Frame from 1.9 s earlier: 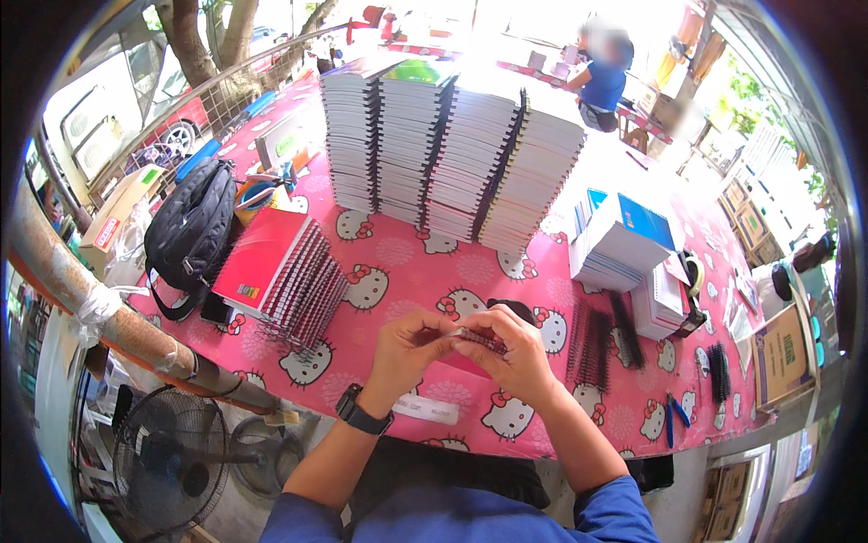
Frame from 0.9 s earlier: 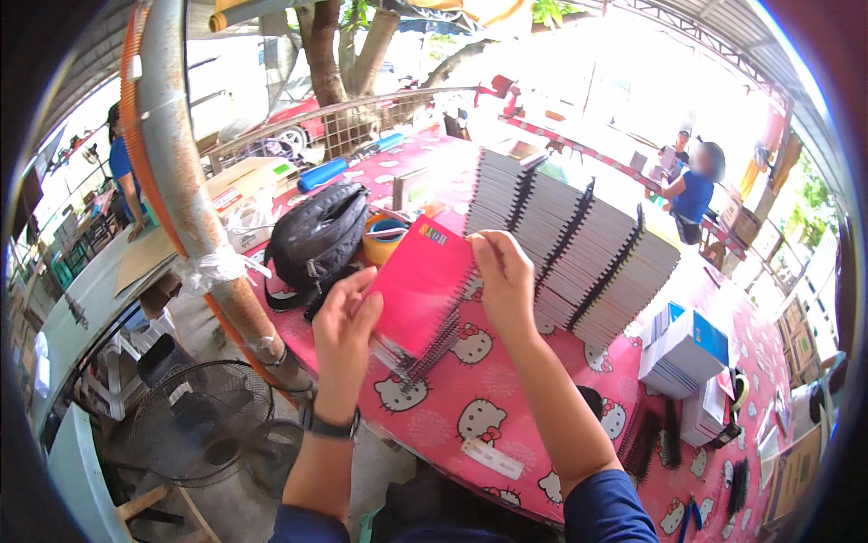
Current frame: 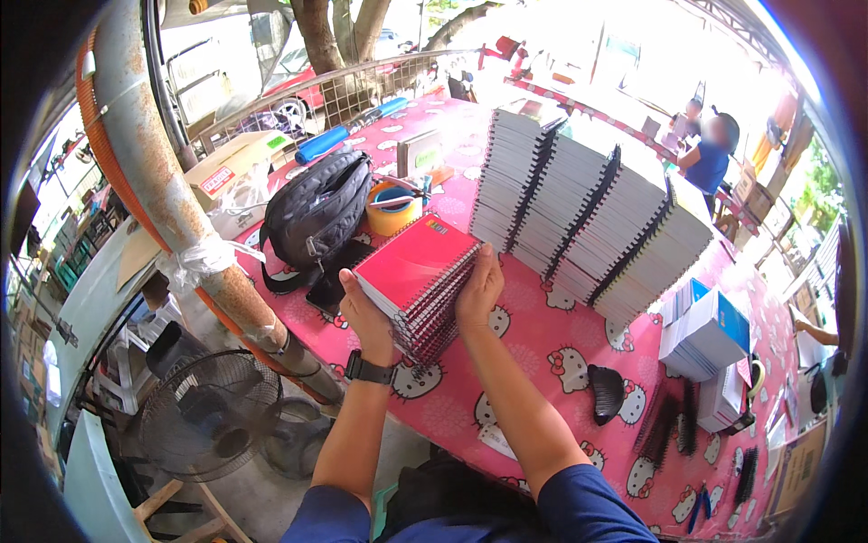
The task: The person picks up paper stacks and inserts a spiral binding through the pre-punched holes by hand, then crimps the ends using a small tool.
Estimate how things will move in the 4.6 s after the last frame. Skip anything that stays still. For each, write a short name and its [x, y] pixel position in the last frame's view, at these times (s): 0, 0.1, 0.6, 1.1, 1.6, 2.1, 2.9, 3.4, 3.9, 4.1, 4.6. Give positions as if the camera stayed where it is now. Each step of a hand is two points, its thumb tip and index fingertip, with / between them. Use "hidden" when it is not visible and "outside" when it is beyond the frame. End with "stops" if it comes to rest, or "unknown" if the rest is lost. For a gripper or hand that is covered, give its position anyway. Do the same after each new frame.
red spiral notebook: [416, 262] [415, 263] [463, 233] stops
left hand: [338, 274]/[380, 285] [335, 276]/[379, 284] [335, 293]/[382, 291] [325, 299]/[369, 305] [398, 347]/[394, 317] [422, 318]/[413, 292] [409, 303]/[410, 283] [387, 296]/[389, 287] [375, 296]/[371, 295] [377, 292]/[373, 288] [381, 292]/[377, 289]
right hand: [488, 247]/[464, 253] [491, 249]/[466, 259] [453, 355]/[455, 350] [443, 376]/[434, 371] [488, 380]/[478, 370] [488, 377]/[480, 370] [471, 519]/[452, 496] [507, 452]/[509, 447] [498, 459]/[499, 454] [499, 456]/[501, 450] [500, 453]/[503, 447]

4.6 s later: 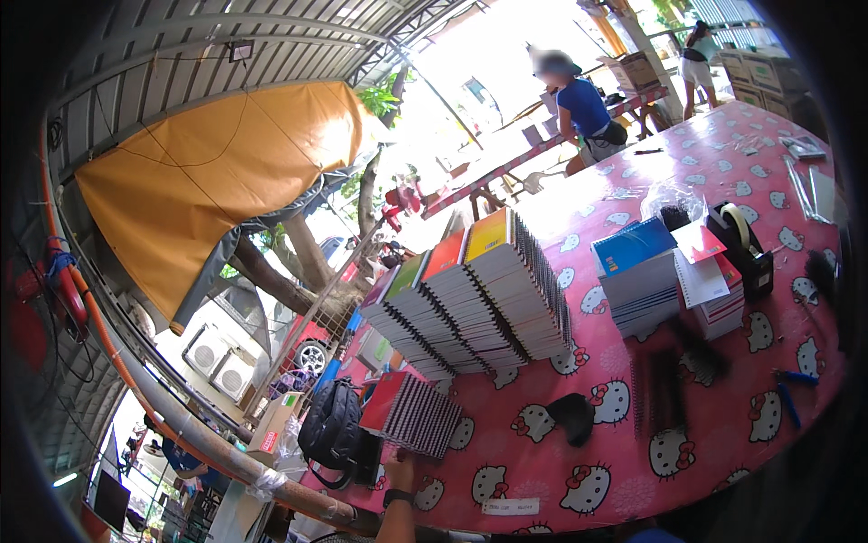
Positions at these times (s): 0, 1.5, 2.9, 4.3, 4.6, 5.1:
left hand: [408, 451]/[406, 451] [401, 451]/[399, 449] [400, 442]/[405, 440] [658, 297]/[663, 309] [680, 256]/[703, 268] [688, 254]/[702, 276]
right hand: [589, 500]/[596, 492] [597, 492]/[601, 483] [614, 508]/[620, 495] [718, 226]/[729, 230] [711, 266]/[711, 257] [714, 257]/[704, 287]

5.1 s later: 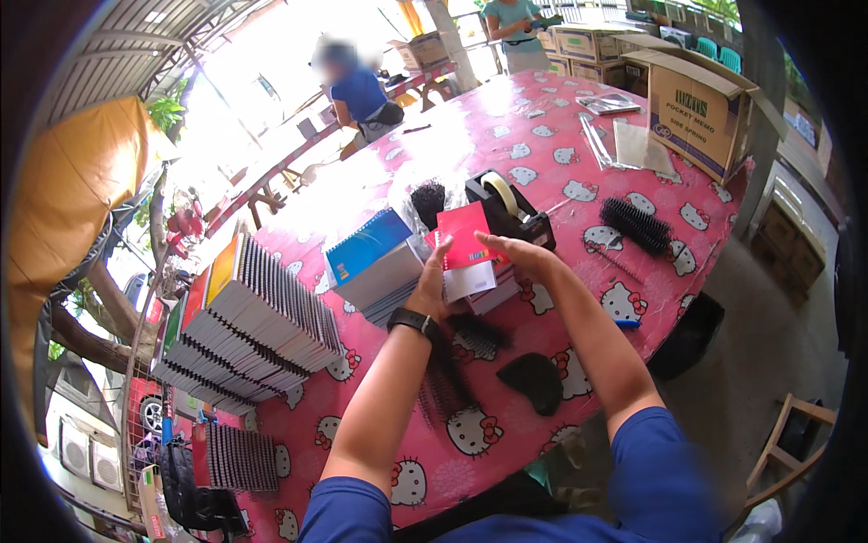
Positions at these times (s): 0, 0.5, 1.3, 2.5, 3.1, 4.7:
stack of unbound red notebooks: [475, 267] [482, 260] [490, 256] [425, 381] [353, 435] [300, 374]
left hand: [446, 232]/[471, 248] [434, 249]/[456, 257] [453, 238]/[475, 242] [399, 377]/[404, 358] [325, 442]/[339, 425] [305, 530]/[305, 501]
right hand: [476, 230]/[474, 260] [503, 232]/[491, 240] [510, 231]/[496, 242] [490, 365]/[464, 365] [394, 416]/[383, 413] [311, 383]/[310, 372]

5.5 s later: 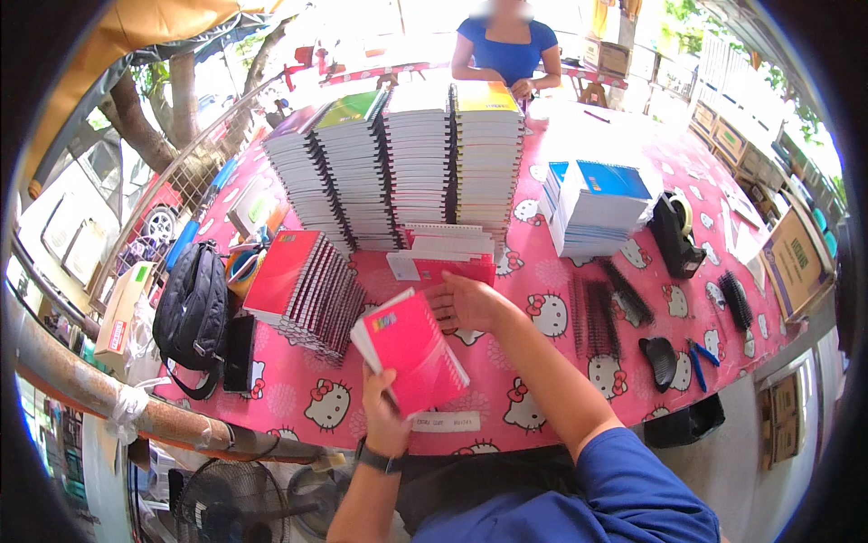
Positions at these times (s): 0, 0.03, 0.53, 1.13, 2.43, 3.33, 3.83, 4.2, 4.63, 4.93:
stack of unbound red notebooks: [448, 258] [448, 258] [444, 263] [453, 268] [454, 273] [455, 275] [448, 272] stops
red punched notebook: [412, 353] [410, 342] [441, 290] [453, 293] [462, 311] [485, 310] [506, 301] [482, 361] [496, 349] [489, 365]
left hand: [380, 369]/[392, 344] [385, 358]/[393, 332] [421, 305]/[366, 284] [440, 309]/[403, 256] [415, 272]/[391, 254] [423, 279]/[400, 272] [374, 279]/[365, 274] [464, 380]/[456, 344] [488, 363]/[509, 334] [503, 372]/[520, 355]
right hand: [447, 264]/[419, 296] [451, 262]/[422, 293] [459, 304]/[469, 254] [461, 306]/[507, 239] [507, 246]/[489, 242] [494, 293]/[484, 273] [525, 292]/[529, 285] [518, 354]/[520, 346] [525, 325]/[526, 322] [560, 310]/[569, 299]

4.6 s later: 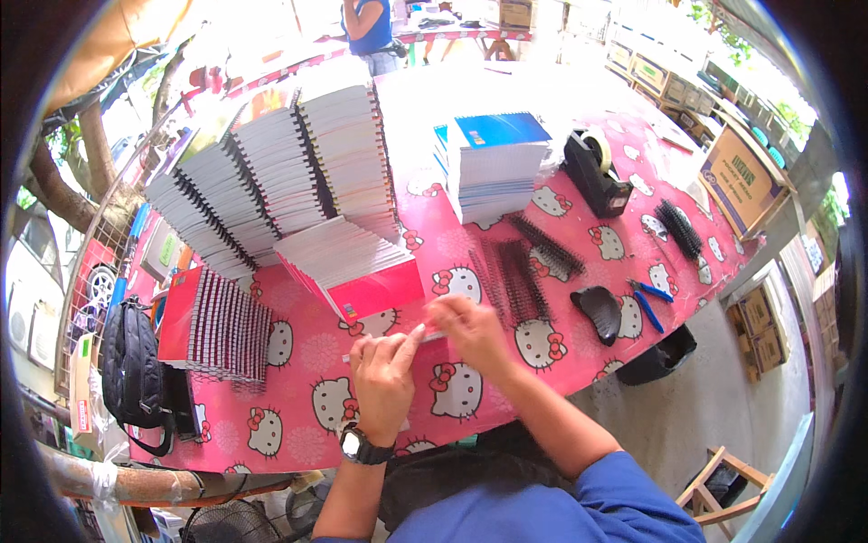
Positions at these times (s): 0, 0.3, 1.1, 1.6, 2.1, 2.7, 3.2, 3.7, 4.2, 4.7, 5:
red punched notebook: [407, 341] [403, 360] [398, 354] [394, 352] [396, 356] [403, 359] stops
black curved hand tool: [598, 312] [598, 312] [598, 312] [598, 312] [598, 312] [598, 312] [593, 306] [521, 298] [462, 320] [440, 328] [436, 327]
black spiral coil: hidden hidden [464, 332] [476, 322] [477, 341] [475, 362] [487, 393] [485, 382] [497, 385] [495, 382] [488, 381]
left hand: [404, 357]/[416, 323] [421, 364]/[432, 343] [431, 352]/[427, 341] [442, 355]/[429, 345] [441, 357]/[431, 348] [450, 369]/[443, 350] [453, 373]/[447, 359] [449, 374]/[441, 362] [447, 383]/[441, 363] [439, 384]/[434, 368] [438, 382]/[434, 367]
right hand: [435, 308]/[438, 303] [480, 280]/[488, 266] [443, 344]/[453, 335] [474, 334]/[459, 316] [465, 348]/[455, 335] [479, 349]/[456, 317] [585, 328]/[597, 286] [547, 319]/[533, 299] [474, 355]/[460, 309] [463, 356]/[444, 312] [443, 358]/[432, 308]

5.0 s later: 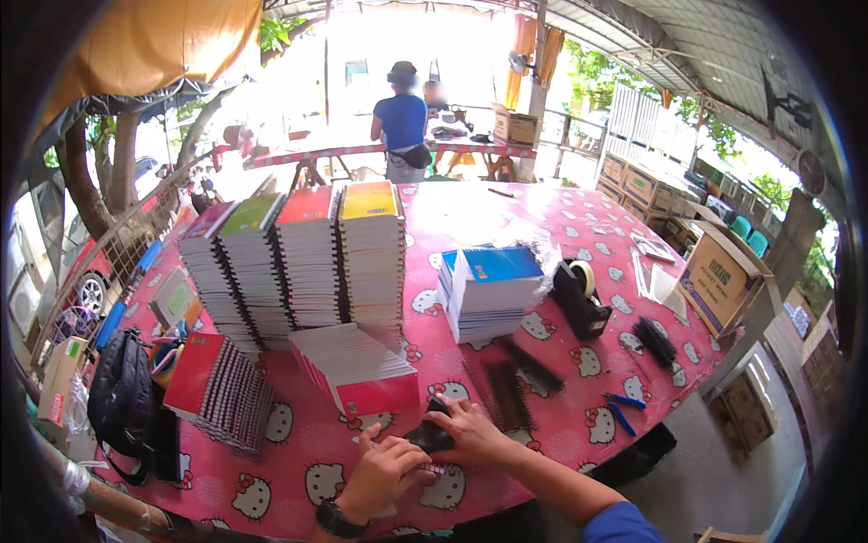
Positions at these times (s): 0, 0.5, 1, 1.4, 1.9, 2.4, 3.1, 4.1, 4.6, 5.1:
red punched notebook: [399, 457] [402, 472] [401, 471] [417, 474] [413, 478] [416, 478] [411, 474] [404, 465] [360, 472] [193, 370]
black curved hand tool: [431, 429] [463, 458] [453, 462] [464, 440] [449, 459] [459, 457] [435, 461] [450, 417] stops
black spiral coil: [475, 478] [475, 485] [479, 485] [474, 483] [460, 484] [458, 486] [446, 484] [408, 460] [354, 466] [218, 394]
left hand: [429, 475]/[428, 462] [416, 482]/[416, 475] [416, 479]/[416, 460] [425, 477]/[421, 467] [412, 473]/[371, 423] [416, 479]/[393, 455] [417, 483]/[393, 463] [404, 467]/[391, 456] [369, 469]/[344, 447] [169, 381]/[135, 355]
right hand: [433, 456]/[429, 413] [471, 474]/[456, 457] [464, 472]/[448, 458] [468, 463]/[463, 433] [477, 458]/[445, 456] [475, 471]/[448, 461] [445, 467]/[428, 454] [397, 472]/[403, 451] [366, 463]/[358, 455] [206, 324]/[200, 292]

